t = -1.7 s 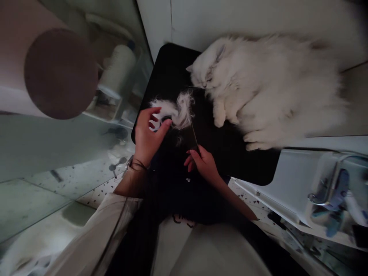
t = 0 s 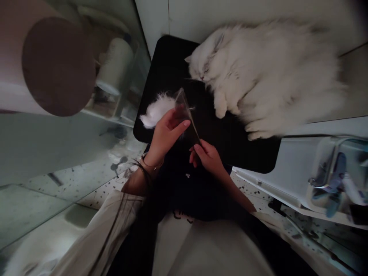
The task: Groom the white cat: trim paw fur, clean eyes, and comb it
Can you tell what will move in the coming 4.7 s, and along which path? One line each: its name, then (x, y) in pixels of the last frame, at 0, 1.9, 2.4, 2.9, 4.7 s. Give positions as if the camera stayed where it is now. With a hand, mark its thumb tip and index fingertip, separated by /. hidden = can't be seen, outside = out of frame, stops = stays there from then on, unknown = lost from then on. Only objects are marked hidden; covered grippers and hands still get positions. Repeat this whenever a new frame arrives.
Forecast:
metal grooming comb: (187, 117) (273, 62) (354, 85) (239, 58) (259, 61)
left hand: (192, 120)/(185, 110) (243, 77)/(253, 54) (251, 91)/(260, 74) (245, 123)/(244, 119) unknown
right hand: (193, 144)/(191, 151) (257, 72)/(257, 85) (322, 88)/(310, 102) (233, 71)/(235, 76) (264, 82)/(270, 79)

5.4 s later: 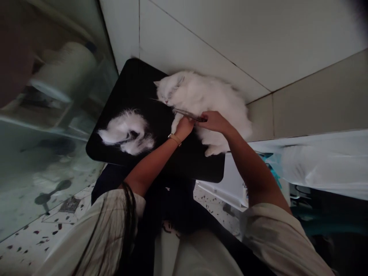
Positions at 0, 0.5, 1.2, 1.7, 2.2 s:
metal grooming comb: (189, 115) (234, 83) (202, 102) (211, 118) (185, 127)
left hand: (195, 118)/(193, 116) (194, 120)/(191, 115) (182, 105)/(180, 102) (183, 95)/(179, 95) (185, 95)/(178, 94)
right hand: (198, 121)/(204, 121) (228, 96)/(229, 100) (215, 91)/(221, 97) (220, 122)/(223, 121) (191, 137)/(195, 140)

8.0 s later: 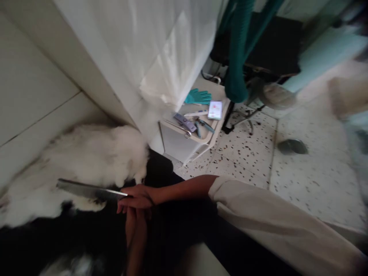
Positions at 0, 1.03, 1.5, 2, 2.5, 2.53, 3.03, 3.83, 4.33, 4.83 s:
metal grooming comb: (93, 192) (128, 156) (139, 144) (73, 149) (110, 152) (110, 152) (104, 157) (98, 143) (118, 187) (109, 158)
left hand: (139, 203)/(140, 199) (70, 188)/(75, 180) (113, 163)/(105, 157) (150, 168)/(153, 167) (103, 186)/(106, 180) (102, 185)/(105, 179) (115, 173)/(106, 165) (110, 177)/(115, 176) (104, 158)/(105, 153) (82, 171)/(95, 164)

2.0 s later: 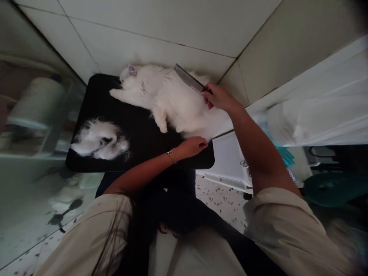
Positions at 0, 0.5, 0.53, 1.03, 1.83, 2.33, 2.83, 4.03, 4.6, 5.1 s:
metal grooming comb: (191, 80) (197, 106) (198, 107) (195, 106) (203, 93) (183, 132) (194, 109) (197, 108) (195, 121) (197, 134)
left hand: (204, 146)/(206, 147) (175, 120)/(178, 118) (175, 118)/(178, 117) (182, 121)/(185, 110) (179, 120)/(180, 122) (191, 105)/(193, 103) (185, 99)/(188, 103) (194, 137)/(192, 139) (191, 108)/(197, 106) (192, 113)/(197, 111)
right hand: (200, 94)/(203, 97) (208, 118)/(213, 120) (207, 119)/(212, 121) (200, 117)/(206, 122) (211, 106)/(215, 110) (198, 136)/(203, 140) (199, 118)/(204, 123) (205, 118)/(209, 123) (203, 133)/(207, 137) (206, 146)/(211, 150)

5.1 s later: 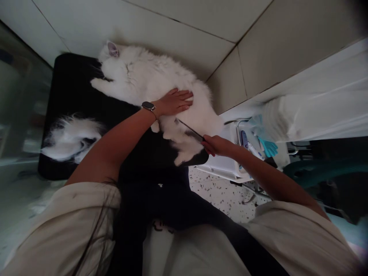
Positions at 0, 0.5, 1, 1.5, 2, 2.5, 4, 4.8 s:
metal grooming comb: (192, 130) (195, 114) (190, 123) (175, 153) (185, 114) (183, 130) (169, 135) (161, 96)
left hand: (187, 108)/(192, 105) (185, 120)/(189, 111) (183, 110)/(189, 109) (185, 113)/(193, 106) (188, 131)/(191, 130) (192, 110)/(197, 102) (178, 98)/(184, 97) (182, 137)/(188, 135)
right hand: (202, 143)/(206, 147) (205, 131)/(210, 136) (198, 134)/(202, 139) (192, 159)/(196, 158) (195, 127)/(197, 130) (194, 141)/(199, 142) (184, 141)/(188, 142) (174, 107)/(176, 110)

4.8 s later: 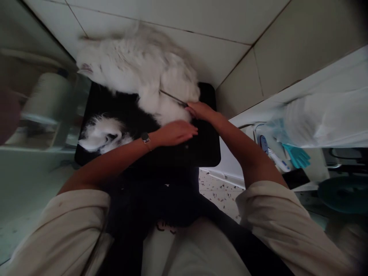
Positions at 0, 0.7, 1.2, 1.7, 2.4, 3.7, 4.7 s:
metal grooming comb: (174, 98) (175, 129) (159, 70) (166, 140) (150, 75) (160, 88) hidden
left hand: (191, 136)/(198, 135) (180, 121)/(179, 121) (192, 154)/(188, 155) (160, 121)/(163, 123) (141, 153)/(148, 155) (137, 166)/(144, 169) (142, 146)/(148, 146)
right hand: (186, 108)/(188, 112) (189, 137)/(193, 138) (168, 86)/(171, 93) (175, 138)/(177, 138) (163, 87)/(169, 93) (168, 96)/(173, 103) unknown

